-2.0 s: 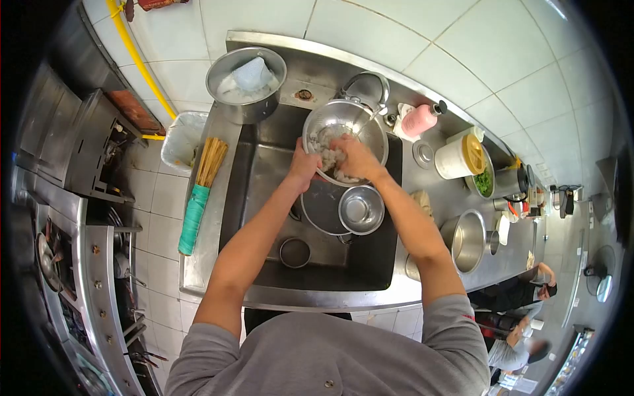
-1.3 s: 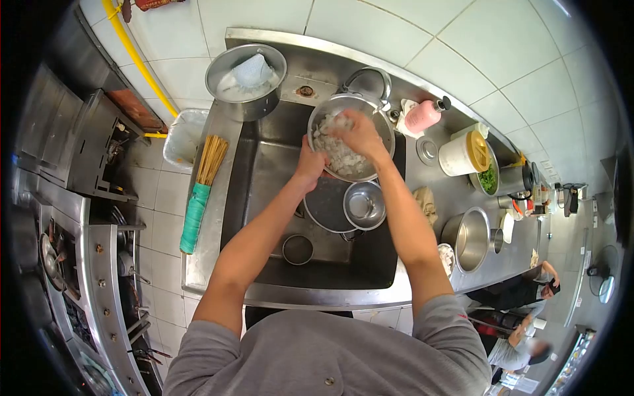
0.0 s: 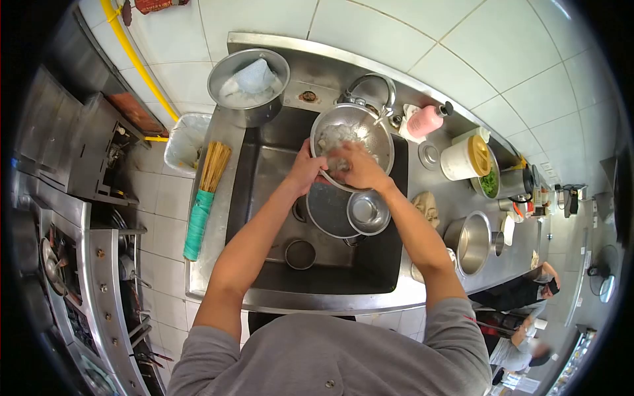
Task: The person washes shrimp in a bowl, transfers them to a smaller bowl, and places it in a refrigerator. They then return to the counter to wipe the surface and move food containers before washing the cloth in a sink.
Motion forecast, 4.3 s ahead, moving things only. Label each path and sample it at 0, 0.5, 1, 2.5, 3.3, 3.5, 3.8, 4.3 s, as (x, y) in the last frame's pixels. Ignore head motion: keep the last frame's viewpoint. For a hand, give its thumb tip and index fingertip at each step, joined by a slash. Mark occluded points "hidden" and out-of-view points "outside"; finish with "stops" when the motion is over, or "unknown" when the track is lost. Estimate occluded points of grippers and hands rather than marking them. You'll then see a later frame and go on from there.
metal colander of shrimp: (352, 147) (351, 145) (347, 148) (291, 196) (392, 200) (453, 196) (485, 220) (476, 239)
large steel mixing bowl: (471, 243) (471, 243) (471, 243) (471, 243) (477, 249) (465, 240) (469, 247) (472, 269)
left hand: (326, 165)/(322, 139) (328, 165)/(321, 142) (324, 170)/(317, 146) (273, 225)/(263, 209) (359, 226)/(350, 214) (425, 215)/(418, 206) (473, 222)/(468, 218) (464, 237)/(457, 232)
right hand: (338, 170)/(336, 151) (337, 167)/(332, 152) (341, 165)/(331, 155) (367, 183)/(369, 181) (496, 232)/(502, 224) (487, 260)/(487, 257) (484, 257)/(481, 253) (471, 252)/(468, 248)

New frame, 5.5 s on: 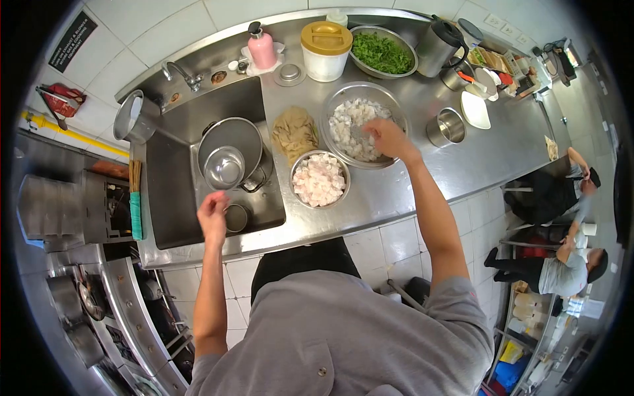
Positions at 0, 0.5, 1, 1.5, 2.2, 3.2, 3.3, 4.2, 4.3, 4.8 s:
metal colander of shrimp: (365, 124) (365, 124) (365, 124) (366, 113) (377, 116) (387, 148) stops
large steel mixing bowl: (367, 164) (367, 164) (367, 164) (367, 152) (377, 157) (384, 189) stops
left hand: (223, 195)/(223, 194) (210, 232)/(211, 230) (210, 232)/(211, 230) (207, 238)/(207, 236) (208, 244)/(209, 243) (229, 224)/(229, 222) stops
right hand: (377, 137)/(365, 129) (352, 134)/(339, 129) (368, 128)/(357, 117) (382, 114)/(374, 99) (394, 123)/(394, 120) (387, 143)/(376, 133) (387, 142)/(377, 132) (390, 150)/(385, 149) (404, 155)/(398, 154) (404, 158)/(399, 155)

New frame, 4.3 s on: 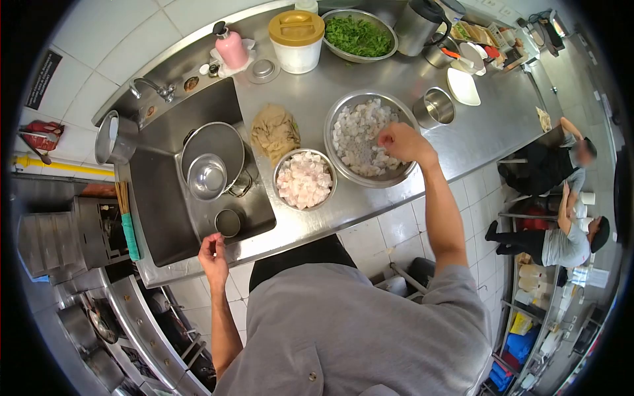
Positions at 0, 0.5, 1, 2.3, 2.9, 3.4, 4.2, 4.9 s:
small steel bowl of pink diced meat: (304, 179) (304, 179) (304, 179) (304, 182) (367, 242) (498, 280) (508, 320) (502, 342)
left hand: (220, 239)/(220, 237) (222, 235)/(223, 233) (227, 235)/(227, 233) (202, 200)/(198, 194) (244, 230)/(244, 224) (427, 242)/(432, 239) (535, 238)/(536, 240) (528, 269)/(527, 268)
right hand: (391, 144)/(385, 143) (391, 147)/(386, 143) (380, 126)/(370, 119) (317, 201)/(312, 205) (381, 259)/(375, 258) (488, 294)/(486, 290) (501, 324)/(501, 322) (500, 341)/(500, 340)

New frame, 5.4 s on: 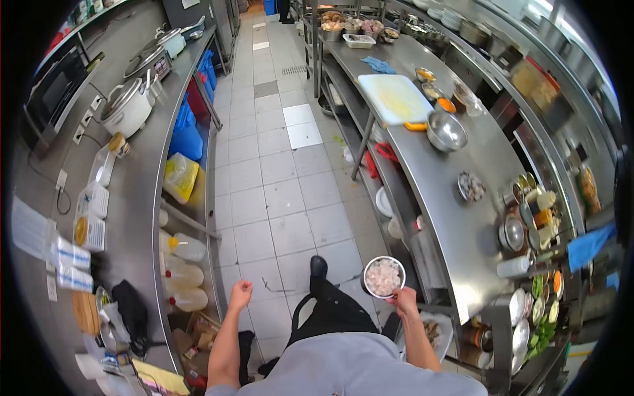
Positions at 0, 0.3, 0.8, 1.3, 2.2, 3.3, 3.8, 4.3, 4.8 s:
small steel bowl of pink diced meat: (383, 277) (353, 189) (319, 99) (312, 65) (283, 26) (264, 6) (259, 4) (247, 5) (237, 10)
steel refrigerator door: (188, 14) (188, 14) (188, 14) (188, 14) (188, 14) (188, 14) outside stops
left hand: (252, 286)/(250, 285) (237, 290)/(239, 293) (229, 178)/(228, 184) (240, 94)/(240, 96) (241, 40)/(240, 42) (232, 4)/(231, 4) outside outside outside
right hand: (392, 290)/(389, 287) (363, 200)/(360, 200) (327, 105)/(325, 106) (317, 67)/(316, 69) (286, 26)/(286, 27) (267, 6)/(267, 6) (263, 4)/(262, 5) (251, 5)/(250, 6) (240, 10)/(240, 11)

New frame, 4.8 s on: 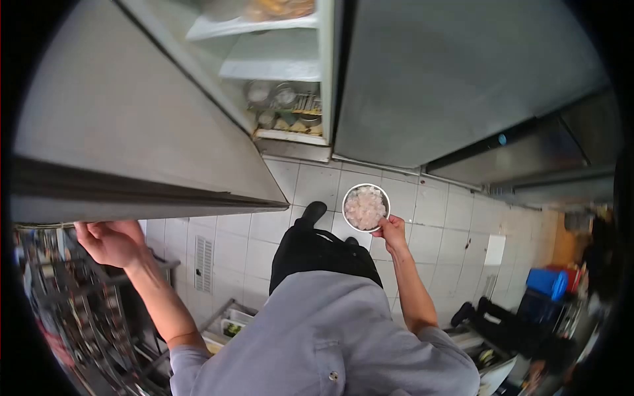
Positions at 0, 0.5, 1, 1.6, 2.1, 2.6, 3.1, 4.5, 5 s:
small steel bowl of pink diced meat: (366, 208) (315, 152) (310, 92) (307, 81) (309, 84) (309, 84) hidden hidden hidden
steel refrigerator door: (139, 134) (147, 182) (168, 211) (181, 207) (181, 211) (168, 197) (233, 116) hidden hidden
left hand: (79, 222)/(89, 220) (75, 241)/(74, 228) (103, 266)/(104, 260) (114, 261)/(115, 256) (115, 259)/(115, 254) (82, 250)/(81, 241) (202, 196)/(167, 171) (169, 297)/(172, 297) (107, 231)/(111, 232)
right hand: (379, 220)/(374, 219) (329, 163)/(329, 163) (319, 101)/(317, 99) (316, 82)/(316, 81) (307, 118)/(302, 120) (376, 220)/(375, 221) (374, 241)/(373, 238) (125, 182)/(127, 181) (124, 167)/(126, 167)

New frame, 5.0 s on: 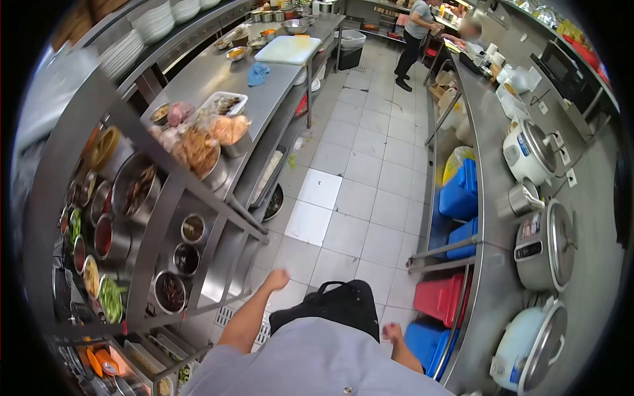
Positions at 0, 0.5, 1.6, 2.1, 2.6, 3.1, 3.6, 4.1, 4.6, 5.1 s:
left hand: (287, 276)/(284, 277) (313, 194)/(309, 200) (337, 69)/(335, 72) (344, 48)/(343, 50) (355, 26)/(354, 28) (358, 33)/(358, 35) (356, 8)/(356, 9) outside outside outside
right hand: (384, 324)/(382, 328) (414, 222)/(413, 225) (403, 87)/(403, 88) (390, 49)/(389, 50) (394, 42)/(393, 42) (381, 22)/(380, 22) (380, 14)/(380, 14) outside outside outside

